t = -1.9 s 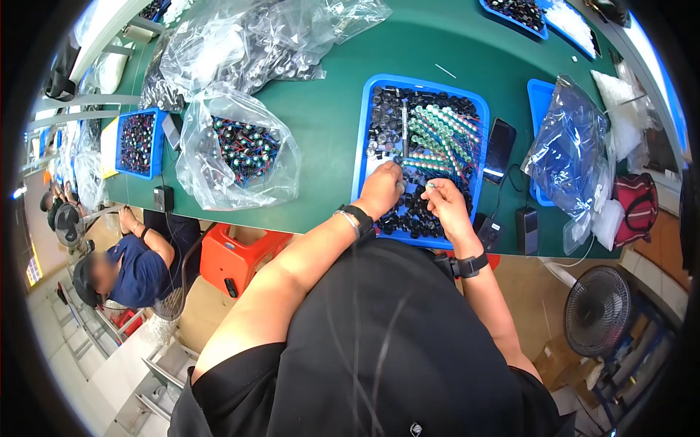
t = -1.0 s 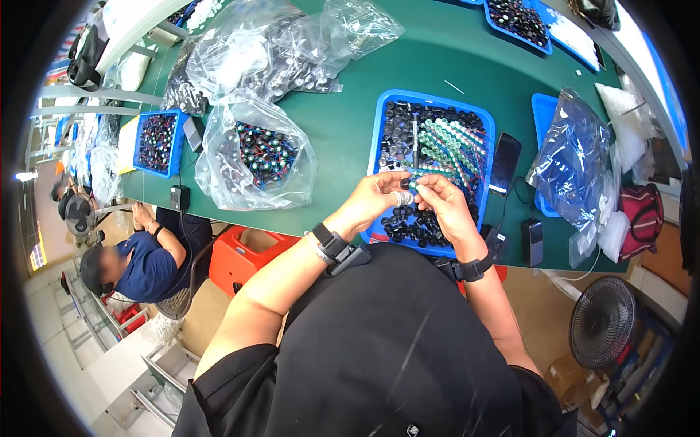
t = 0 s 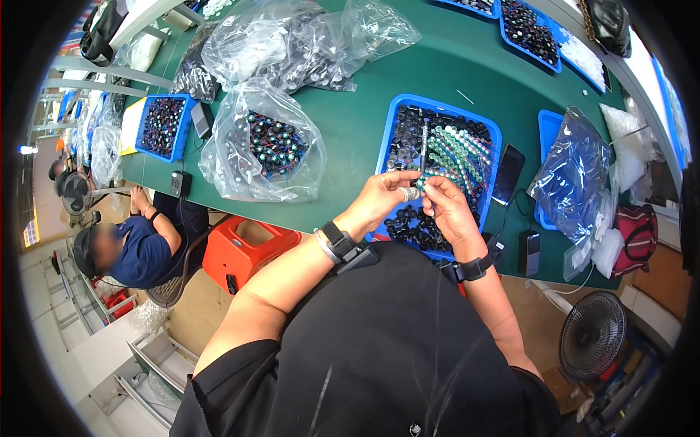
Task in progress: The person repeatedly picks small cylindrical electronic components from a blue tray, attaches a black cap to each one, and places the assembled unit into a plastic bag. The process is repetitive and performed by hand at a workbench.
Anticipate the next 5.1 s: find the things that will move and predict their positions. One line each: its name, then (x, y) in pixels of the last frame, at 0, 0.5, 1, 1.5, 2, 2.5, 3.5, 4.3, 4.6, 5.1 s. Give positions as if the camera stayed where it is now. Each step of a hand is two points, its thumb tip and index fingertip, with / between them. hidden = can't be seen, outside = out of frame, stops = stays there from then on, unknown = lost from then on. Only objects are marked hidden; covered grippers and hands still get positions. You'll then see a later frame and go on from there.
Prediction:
strip of round green circuit boards: (421, 185) (418, 182) (423, 182) (428, 182) (431, 198) (439, 203) (413, 178) (413, 182) (411, 183) (413, 177)
small black cap: (415, 184) (413, 182) (404, 188) (329, 154) hidden hidden hidden hidden hidden hidden
small black cap: hidden hidden hidden hidden hidden hidden (403, 177) (406, 183) (403, 182) (372, 156)
left hand: (409, 193)/(418, 174) (410, 191)/(414, 174) (406, 188)/(404, 181) (323, 151)/(325, 144) (295, 144)/(290, 121) (411, 214)/(416, 205) (398, 186)/(404, 171) (401, 194)/(410, 174) (403, 189)/(405, 177) (368, 156)/(368, 149)
right hand: (430, 186)/(427, 184) (422, 187)/(421, 186) (412, 196)/(410, 196) (431, 183)/(431, 183) (438, 198)/(436, 198) (443, 202)/(441, 199) (420, 181)/(416, 175) (414, 183)/(414, 180) (412, 186)/(409, 184) (413, 182)/(411, 179)

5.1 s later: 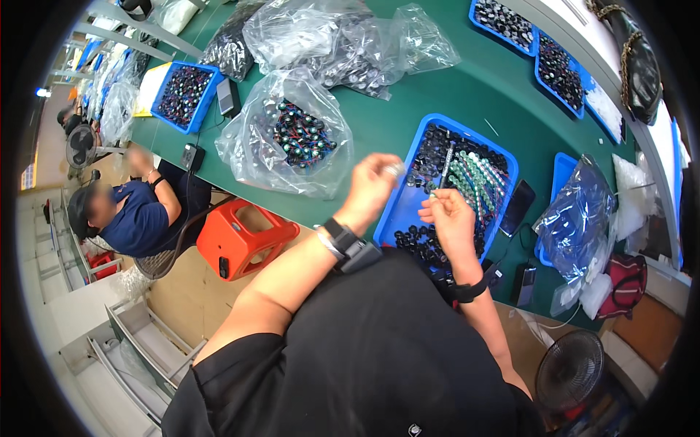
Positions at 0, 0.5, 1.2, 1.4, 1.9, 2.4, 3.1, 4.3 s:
strip of round green circuit boards: (433, 196) (444, 211) (434, 204) (430, 204) (432, 205) (430, 209) (429, 207) hidden
small black cap: hidden hidden (427, 206) (423, 201) (422, 204) (424, 207) (425, 206) (376, 192)
left hand: (395, 167)/(395, 160) (395, 180)/(398, 168) (423, 213)/(427, 204) (424, 208)/(426, 196) (424, 214)/(425, 200) (426, 218)/(427, 202) (425, 218)/(425, 198) (376, 196)/(375, 187)
right hand: (432, 200)/(431, 197) (446, 216)/(444, 208) (438, 205)/(434, 201) (436, 207)/(432, 203) (436, 208)/(435, 204) (432, 210)/(431, 205) (430, 211)/(432, 204) (439, 173)/(452, 164)

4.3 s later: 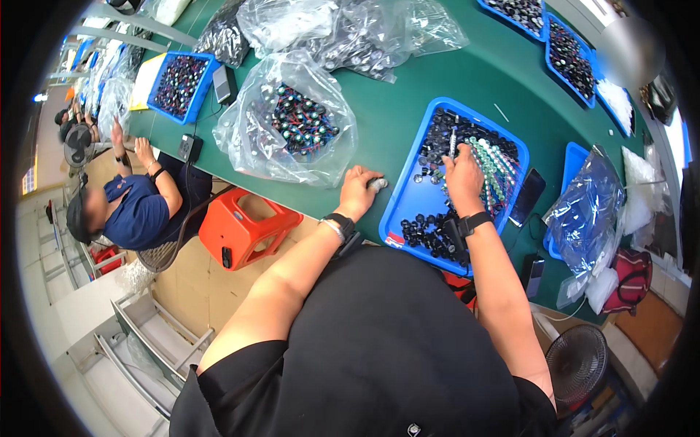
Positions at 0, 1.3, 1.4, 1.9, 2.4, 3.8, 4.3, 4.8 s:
slim metal hand tool: (453, 145) (396, 181) (396, 181) (396, 174) (444, 161) stops
small black cap: (382, 179) (386, 175) (385, 175) (386, 173) (408, 183) hidden hidden hidden
left hand: (382, 183)/(382, 174) (378, 184)/(382, 169) (378, 183)/(383, 169) (383, 181)/(384, 167) (402, 196)/(409, 177) (414, 220)/(422, 211) (433, 194)/(437, 184) (437, 207)/(442, 190)
right hand: (448, 160)/(462, 150) (406, 199)/(405, 180) (407, 202)/(404, 180) (407, 191)/(405, 169) (411, 184)/(404, 181) (459, 203)/(465, 199) (461, 200)/(454, 195) (461, 202)/(455, 191)

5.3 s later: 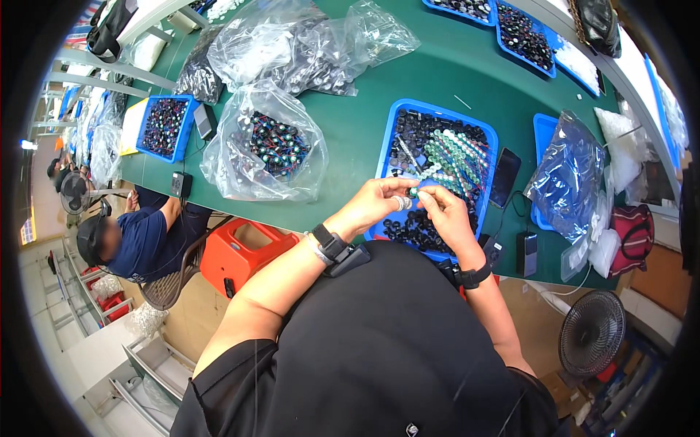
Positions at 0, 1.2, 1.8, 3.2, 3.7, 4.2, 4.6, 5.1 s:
slim metal hand tool: (409, 157) (409, 157) (409, 157) (370, 189) (376, 181) (382, 173) (413, 160) (413, 160)
strip of round green circuit boards: (416, 192) (408, 194) (420, 194) hidden hidden hidden (396, 175) (398, 179)
small black cap: (412, 192) (403, 191) (378, 190) (360, 184) (358, 184) (359, 184) (377, 184) (389, 193)
left hand: (409, 204)/(417, 185) (402, 190)/(402, 184) (374, 188)/(378, 186) (357, 194)/(357, 179) (356, 193)/(357, 179) (357, 193)/(357, 179) (378, 195)/(379, 176) (389, 202)/(391, 183)
right hand: (422, 196)/(419, 193) (411, 201)/(407, 202) (420, 195)/(418, 193) (374, 195)/(373, 185) (369, 197)/(367, 193) (389, 182)/(388, 172) (386, 178)/(383, 182) (390, 188)/(389, 191)

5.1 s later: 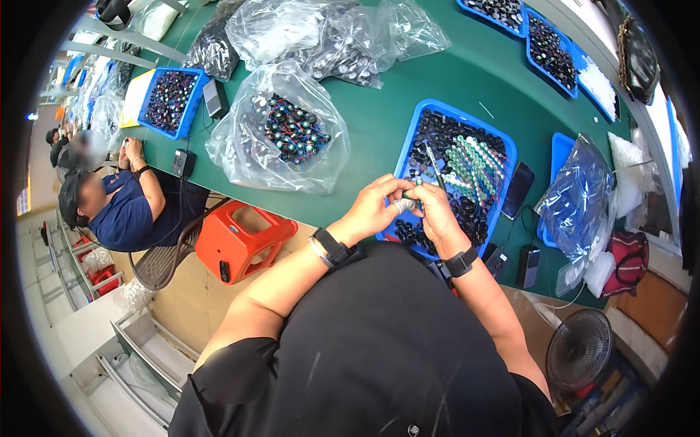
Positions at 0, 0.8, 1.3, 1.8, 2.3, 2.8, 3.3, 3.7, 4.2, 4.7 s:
slim metal hand tool: (434, 165) (434, 165) (434, 165) (431, 158) (385, 187) (373, 187) (372, 184) (372, 185) (372, 186) (431, 155)
strip of round green circuit boards: (419, 182) (422, 190) (423, 190) (439, 164) hidden hidden hidden hidden hidden (446, 166)
small black cap: (408, 196) (402, 191) (403, 196) (369, 182) (367, 186) (368, 186) (369, 186) (369, 186) (369, 187) (367, 168)
left hand: (407, 205)/(411, 186) (404, 200)/(399, 185) (405, 202)/(407, 188) (372, 192)/(371, 175) (366, 195)/(367, 178) (365, 195)/(368, 180) (365, 194)/(368, 181) (364, 193)/(366, 180) (367, 192)/(368, 179) (355, 167)/(374, 170)
right hand: (410, 190)/(408, 193) (412, 194)/(405, 189) (410, 193)/(406, 191) (428, 169)/(437, 160) (395, 193)/(395, 184) (385, 197)/(383, 189) (386, 190)/(385, 188) (373, 192)/(373, 194) (386, 188)/(385, 184) (440, 165)/(445, 160)

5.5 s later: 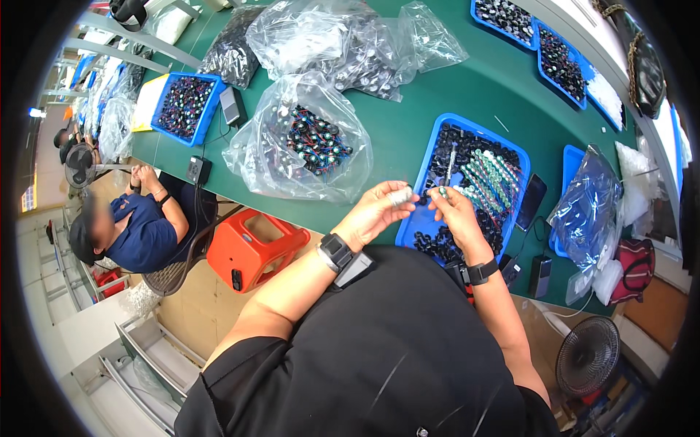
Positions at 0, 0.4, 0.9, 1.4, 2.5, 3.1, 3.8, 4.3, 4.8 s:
strip of round green circuit boards: (442, 192) (442, 204) (444, 205) (470, 221) (453, 204) (451, 203) (446, 219) (448, 231) (436, 219)
left hand: (404, 194)/(409, 187) (416, 214)/(418, 194) (412, 211)/(413, 193) (415, 206)/(419, 194) (436, 199)/(443, 194) (439, 201)/(443, 190) (443, 207)/(443, 201) (440, 213)/(443, 212) (431, 200)/(436, 193)
right hand: (434, 193)/(429, 197) (435, 198)/(423, 198) (432, 207)/(429, 208) (472, 201)/(462, 197) (460, 207)/(452, 205) (457, 206)/(452, 207) (457, 200)/(454, 196) (452, 206)/(455, 206) (440, 204)/(433, 201)

